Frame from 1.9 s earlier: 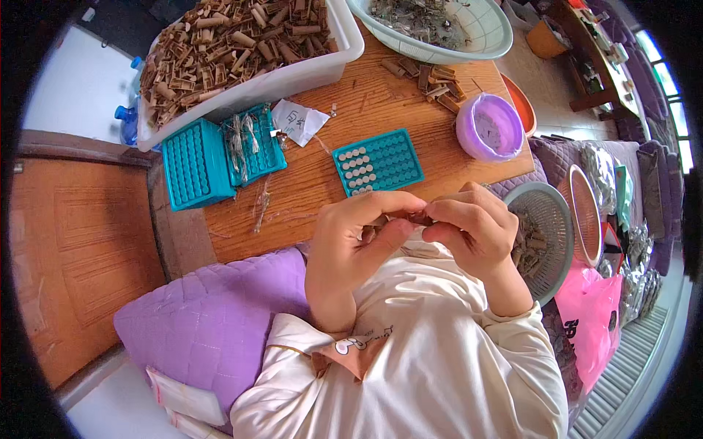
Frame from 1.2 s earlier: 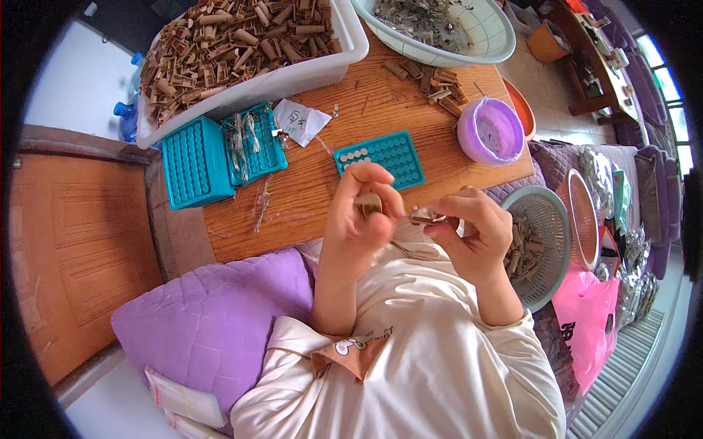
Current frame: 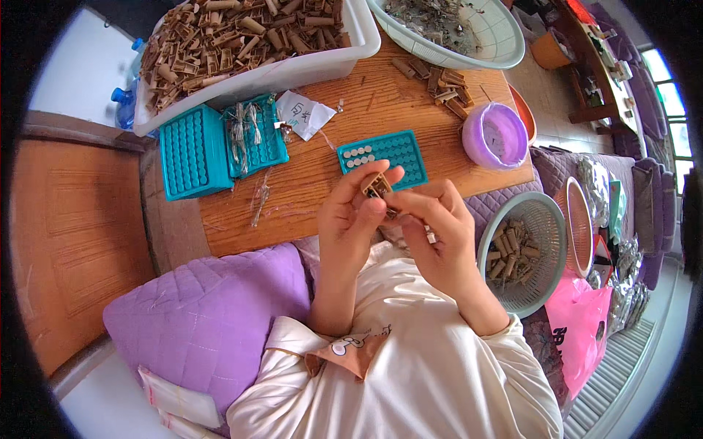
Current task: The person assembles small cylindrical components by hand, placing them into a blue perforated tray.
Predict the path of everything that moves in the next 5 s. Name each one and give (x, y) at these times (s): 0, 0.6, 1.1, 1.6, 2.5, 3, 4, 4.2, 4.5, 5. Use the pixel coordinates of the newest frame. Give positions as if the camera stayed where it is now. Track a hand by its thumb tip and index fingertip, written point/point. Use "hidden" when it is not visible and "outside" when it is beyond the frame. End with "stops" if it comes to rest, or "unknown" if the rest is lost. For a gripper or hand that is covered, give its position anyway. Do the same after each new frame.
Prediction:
brown half-cylinder plastic housing: (379, 191) (364, 178) (343, 167) (330, 182) (347, 188) (346, 186) (349, 190) (349, 190) (356, 191) (367, 196)
small wired LED module: (380, 194) (363, 178) (345, 168) (330, 182) hidden hidden hidden hidden hidden hidden
left hand: (381, 207)/(376, 164) (352, 179)/(348, 150) (342, 174)/(333, 149) (325, 177)/(321, 158) (346, 182)/(349, 166) (343, 181)/(348, 167) (346, 186)/(355, 173) (345, 186)/(354, 173) (354, 189)/(361, 173) (370, 196)/(372, 177)
right hand: (406, 220)/(395, 201) (393, 195)/(398, 146) (357, 179)/(345, 151) (375, 146)/(373, 137) (371, 166)/(367, 149) (381, 155)/(374, 136) (385, 163)/(382, 151) (402, 155)/(397, 138) (386, 174)/(385, 158) (381, 191)/(379, 180)

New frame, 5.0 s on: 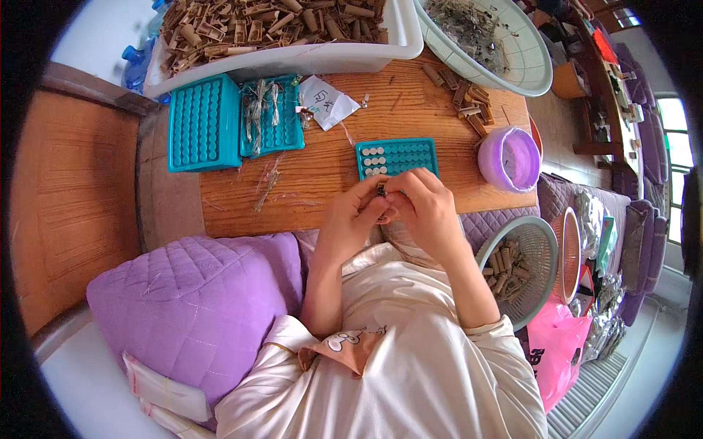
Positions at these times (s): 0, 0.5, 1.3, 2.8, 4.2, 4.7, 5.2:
brown half-cylinder plastic housing: (381, 198) (390, 201) (380, 195) (342, 174) (389, 198) (369, 189) (388, 180)
small wired LED module: hidden hidden hidden (343, 177) (389, 168) (397, 174) (406, 203)
brown half-cylinder plastic cover: hidden hidden hidden (432, 100) (394, 197) (372, 188) (390, 179)
left hand: (385, 199)/(388, 179) (392, 209)/(401, 191) (382, 199)/(389, 183) (324, 172)/(333, 149) (398, 209)/(404, 187) (344, 198)/(375, 167) (377, 185)/(388, 160)
right hand: (398, 195)/(399, 185) (445, 106)/(465, 94) (454, 96)/(476, 90) (434, 123)/(439, 108) (386, 218)/(386, 189) (526, 159)/(525, 152) (514, 155)/(515, 148)

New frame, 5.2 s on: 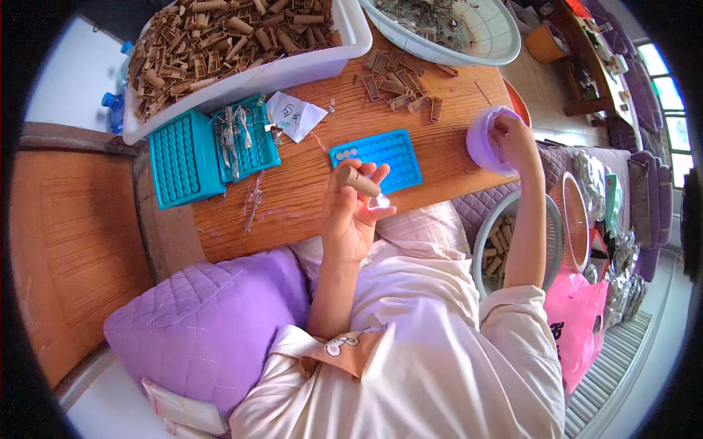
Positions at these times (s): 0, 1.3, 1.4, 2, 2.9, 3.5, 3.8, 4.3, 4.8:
brown half-cylinder plastic housing: (358, 182) (383, 194) (384, 195) (392, 202) (435, 211) hidden hidden hidden hidden
small wired LED module: (380, 201) (387, 233) (391, 233) (389, 233) (425, 248) hidden hidden hidden hidden
brown half-cylinder plastic cover: (360, 180) (387, 195) (389, 196) (395, 202) (438, 211) hidden hidden hidden hidden
brown half-cylinder plastic housing: hidden hidden hidden hidden hidden hidden hidden (201, 42) (227, 82)
small wired LED module: hidden hidden hidden hidden hidden hidden hidden (448, 7) (489, 21)
left hand: (347, 189)/(355, 162) (360, 184)/(388, 174) (362, 186)/(390, 175) (377, 194)/(403, 179) (428, 200)/(442, 185) (218, 55)/(206, 52) (218, 59)/(216, 60) (207, 46)/(204, 45) (253, 68)/(225, 68)
right hand: (495, 129)/(495, 122) (400, 177)/(400, 168) (401, 177)/(402, 167) (408, 191)/(410, 185) (448, 191)/(434, 181) (518, 212)/(509, 210) (452, 35)/(447, 28) (450, 7)/(450, 5) (496, 32)/(477, 34)

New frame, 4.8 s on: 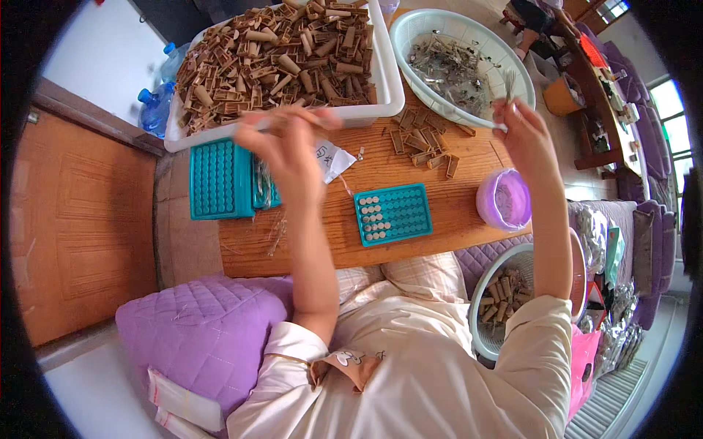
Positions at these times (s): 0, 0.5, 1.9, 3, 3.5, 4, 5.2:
brown half-cylinder plastic housing: (280, 123) (413, 207) (395, 243) (383, 229) (396, 241) (398, 229) (382, 213)
small wired LED module: (509, 93) (478, 181) (421, 239) (422, 245) (405, 245) (399, 231) (382, 214)
left hand: (305, 116)/(279, 109) (425, 201)/(431, 190) (427, 248)/(411, 231) (377, 234)/(394, 211) (408, 267)/(396, 223) (395, 236)/(399, 207) (365, 210)/(372, 190)
right hand: (512, 105)/(496, 105) (486, 203)/(465, 205) (447, 260)/(443, 247) (424, 253)/(432, 238) (415, 252)/(422, 250) (413, 251)/(412, 237) (406, 231)/(409, 214)

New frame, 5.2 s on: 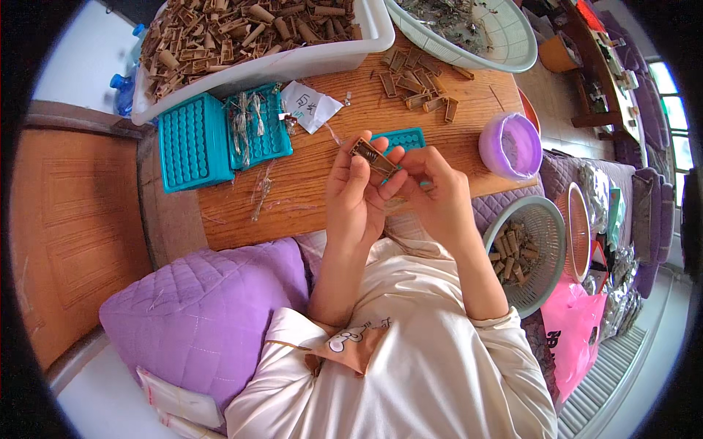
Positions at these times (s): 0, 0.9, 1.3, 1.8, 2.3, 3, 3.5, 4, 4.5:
brown half-cylinder plastic housing: (376, 159) (314, 180) (341, 191) (348, 200) (348, 200) (347, 198) (363, 203) (380, 207) (356, 200)
small wired LED module: (376, 160) (314, 180) (341, 191) hidden hidden hidden hidden hidden hidden
left hand: (355, 157)/(362, 134) (311, 176)/(309, 156) (336, 189)/(335, 170) (347, 194)/(350, 177) (348, 197)/(354, 180) (347, 193)/(355, 181) (360, 199)/(365, 182) (383, 213)/(386, 198) (357, 198)/(362, 182)
right hand: (405, 179)/(407, 160) (395, 147)/(393, 131) (390, 178)/(390, 172) (368, 185)/(362, 173) (380, 149)/(376, 138) (379, 157)/(379, 147) (375, 192)/(366, 172) (392, 201)/(380, 188) (387, 102)/(387, 92)

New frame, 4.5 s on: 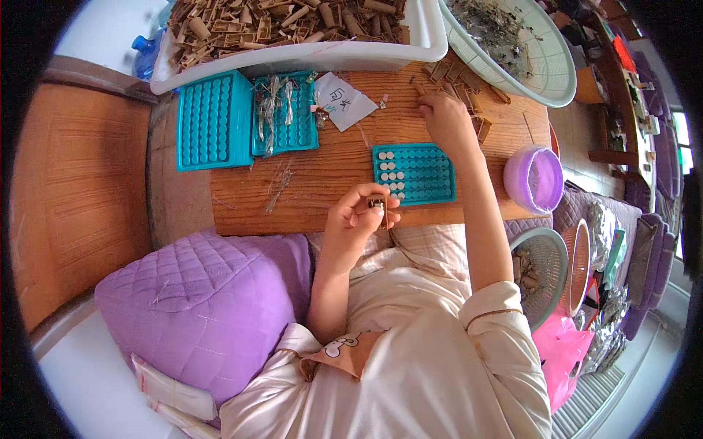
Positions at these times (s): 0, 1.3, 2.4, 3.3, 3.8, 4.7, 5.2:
brown half-cylinder plastic housing: (378, 209) (401, 212) (378, 198) (424, 223) (426, 229) (417, 215) (444, 233)
small wired LED module: hidden (412, 188) hidden (416, 266) (418, 268) hidden hidden
brown half-cylinder plastic cover: (422, 92) (407, 214) (385, 199) (429, 226) (430, 230) (421, 216) (449, 234)
left hand: (380, 208)/(386, 191) (410, 226)/(406, 191) (371, 206)/(383, 175) (398, 210)/(433, 202) (404, 205)/(438, 206) (407, 197)/(428, 196) (436, 214)/(449, 207)
right hand: (420, 110)/(421, 99) (405, 229)/(418, 213) (529, 161)/(527, 158) (454, 212)/(457, 204) (455, 212)/(460, 209) (439, 203)/(440, 197) (464, 224)/(452, 207)

